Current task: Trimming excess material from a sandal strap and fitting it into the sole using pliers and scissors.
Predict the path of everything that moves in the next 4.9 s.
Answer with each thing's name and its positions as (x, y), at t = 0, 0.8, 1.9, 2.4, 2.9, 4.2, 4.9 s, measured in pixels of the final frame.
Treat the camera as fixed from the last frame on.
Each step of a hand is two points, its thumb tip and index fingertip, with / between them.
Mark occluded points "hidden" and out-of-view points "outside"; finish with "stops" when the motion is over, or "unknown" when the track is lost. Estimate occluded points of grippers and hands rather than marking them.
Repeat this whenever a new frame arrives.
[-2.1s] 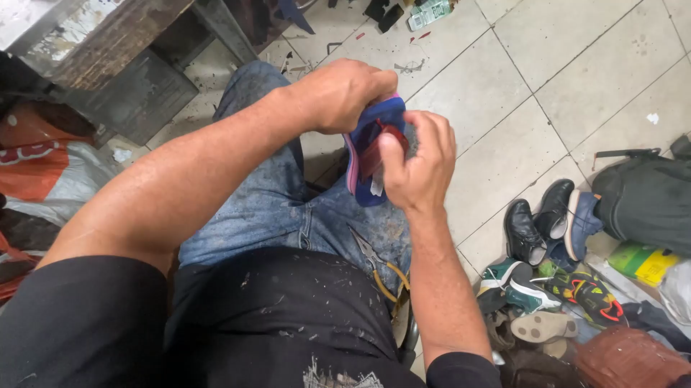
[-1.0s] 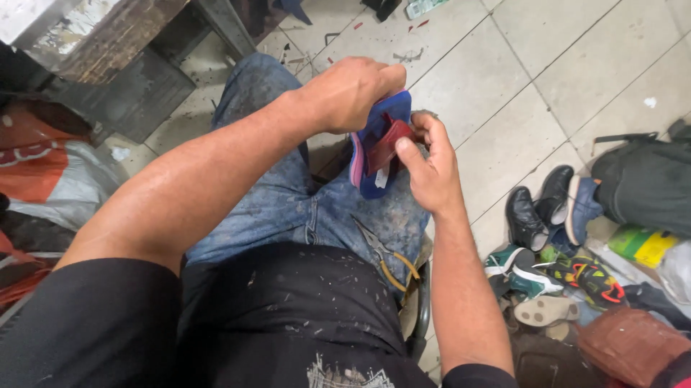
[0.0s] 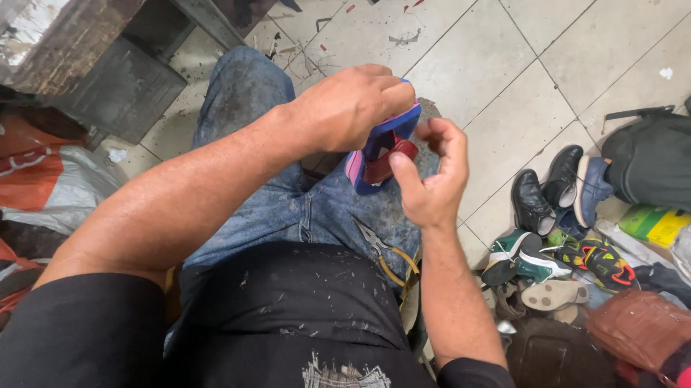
blue and pink sandal with red strap: (380, 148) (382, 135) (368, 135) (361, 158) (381, 156) (369, 180) (369, 181)
yellow-handled needle-nose pliers: (380, 248) (380, 248) (380, 248) (380, 248) (380, 248) (369, 264) (424, 252)
left hand: (372, 114)/(386, 114) (357, 110)/(366, 109) (353, 69)/(379, 52) (360, 110)/(375, 87) (381, 135)/(420, 102) (379, 203)/(370, 145) (380, 199)/(362, 181)
right hand: (399, 155)/(429, 123) (375, 160)/(397, 145) (418, 142)/(436, 125) (348, 139)/(394, 88) (370, 140)/(413, 115) (374, 282)/(380, 263) (418, 282)/(415, 283)

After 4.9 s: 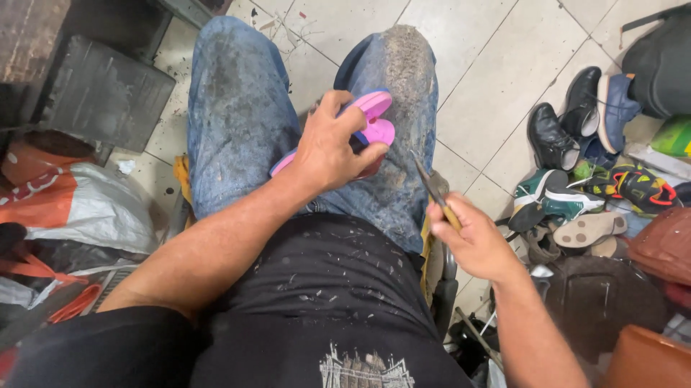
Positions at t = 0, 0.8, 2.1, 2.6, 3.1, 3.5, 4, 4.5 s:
blue and pink sandal with red strap: (367, 127) (369, 126) (374, 124) (372, 120) (375, 120) (379, 122) (369, 119) (299, 135)
yellow-handled needle-nose pliers: (437, 191) (415, 146) (420, 160) (420, 133) (425, 128) (420, 125) (451, 63) (315, 65)
left hand: (382, 145)/(359, 128) (386, 146)/(361, 136) (396, 149)/(369, 138) (378, 135)/(358, 114) (376, 132)/(358, 113) (383, 137)/(363, 115) (382, 143)/(340, 112) (307, 169)/(283, 138)
right hand: (436, 223)/(434, 225) (445, 175)/(428, 172) (449, 193)/(426, 180) (447, 165)/(429, 159) (450, 159)/(430, 161) (445, 151)/(416, 149) (384, 121)/(411, 109) (317, 125)/(328, 106)

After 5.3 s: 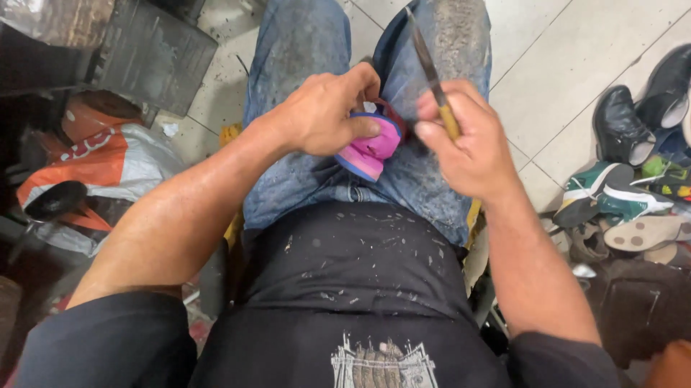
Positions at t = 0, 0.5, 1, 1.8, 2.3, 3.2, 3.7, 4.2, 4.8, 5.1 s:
blue and pink sandal with red strap: (373, 140) (388, 129) (395, 127) (393, 129) (395, 129) (393, 132) (395, 127) stops
yellow-handled needle-nose pliers: (434, 81) (434, 164) (433, 171) (441, 159) (445, 154) (445, 161) (433, 166) (424, 173) (440, 163) (437, 170)
left hand: (376, 129)/(370, 98) (394, 104)/(386, 93) (397, 100)/(388, 95) (392, 104)/(386, 97) (393, 106)/(388, 99) (395, 113)/(388, 103) (394, 105)/(388, 99) (399, 100)/(392, 96) stops
right hand: (425, 122)/(422, 120) (461, 187)/(449, 181) (438, 214)/(428, 195) (481, 172)/(466, 171) (489, 171)/(465, 168) (491, 170)/(467, 165) (448, 191)/(439, 186) (437, 208)/(433, 199) (466, 188)/(449, 179) (441, 207)/(437, 199)

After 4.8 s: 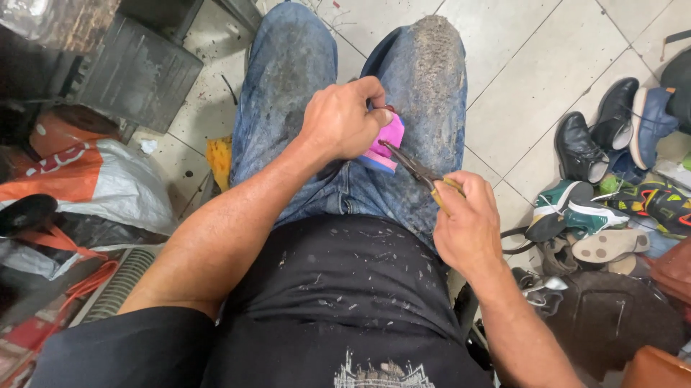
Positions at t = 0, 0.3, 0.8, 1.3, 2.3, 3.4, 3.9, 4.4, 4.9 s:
blue and pink sandal with red strap: (385, 137) (384, 137) (371, 137) (319, 163) (296, 133) (285, 144) (304, 152) (314, 133) (319, 158)
yellow-handled needle-nose pliers: (424, 176) (421, 183) (475, 182) outside outside stops
left hand: (385, 115)/(378, 112) (385, 115)/(378, 112) (366, 119)/(364, 112) (285, 197)/(278, 174) (218, 178)/(223, 155) (217, 193)/(217, 169) (258, 198)/(253, 176) (270, 160)/(275, 142) (272, 127)/(263, 115)
right hand: (449, 199)/(434, 191) (426, 218)/(422, 211) (482, 208)/(467, 191) outside outside outside outside unknown

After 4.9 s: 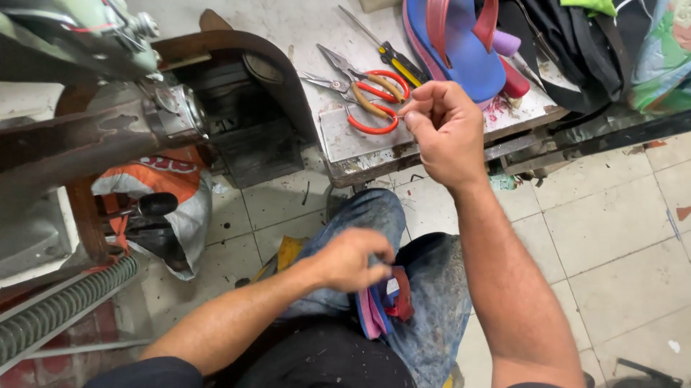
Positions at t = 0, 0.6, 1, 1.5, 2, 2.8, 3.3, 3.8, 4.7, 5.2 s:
blue and pink sandal with red strap: (380, 302) (382, 301) (382, 301) (382, 301) (382, 301) (382, 301) (382, 301) (382, 301) (405, 302) (411, 295)
yellow-handled needle-nose pliers: (356, 79) (356, 79) (354, 73) (408, 155) (431, 283) (444, 304) (440, 317) (439, 330) (441, 369) (462, 354)
small metal nail: (399, 114) (363, 174) (326, 164) (331, 177) (404, 259) (411, 279) (411, 284) (416, 293) (417, 326) hidden
left hand: (389, 275)/(390, 265) (362, 179)/(364, 180) (321, 166)/(316, 160) (321, 179)/(319, 177) (398, 254)/(401, 254) (411, 284)/(415, 272) (415, 291)/(420, 279) (415, 291)/(422, 284) (423, 292)/(412, 290) (425, 282)/(428, 282)
right hand: (410, 114)/(413, 96) (366, 179)/(373, 165) (356, 94)/(373, 82) (411, 188)/(411, 190) (456, 307)/(439, 294) (475, 329)/(458, 321) (457, 339)/(453, 339) (442, 349)/(439, 328) outside/(446, 369) (446, 357)/(448, 351)

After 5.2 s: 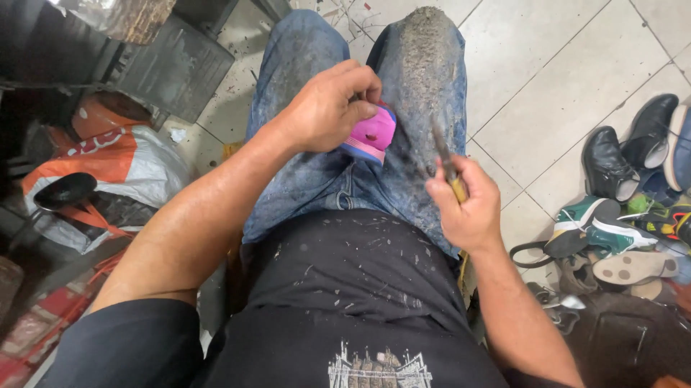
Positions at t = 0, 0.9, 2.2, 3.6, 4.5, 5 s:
blue and pink sandal with red strap: (373, 131) (334, 134) (351, 131) (343, 123) (349, 129) (351, 128)
yellow-handled needle-nose pliers: (448, 167) (347, 66) (371, 62) (393, 65) (394, 152) (398, 150)
small metal nail: hidden hidden hidden outside (348, 142) (349, 142)
left hand: (368, 108)/(368, 105) (330, 154)/(312, 159) (342, 145)/(334, 138) (324, 130)/(336, 124) (337, 138)/(346, 132) (337, 133)/(348, 132)
right hand: (433, 180)/(435, 172) (334, 114)/(335, 73) (352, 110)/(359, 77) (357, 108)/(379, 81) (407, 181)/(405, 142) (408, 173)/(406, 143)

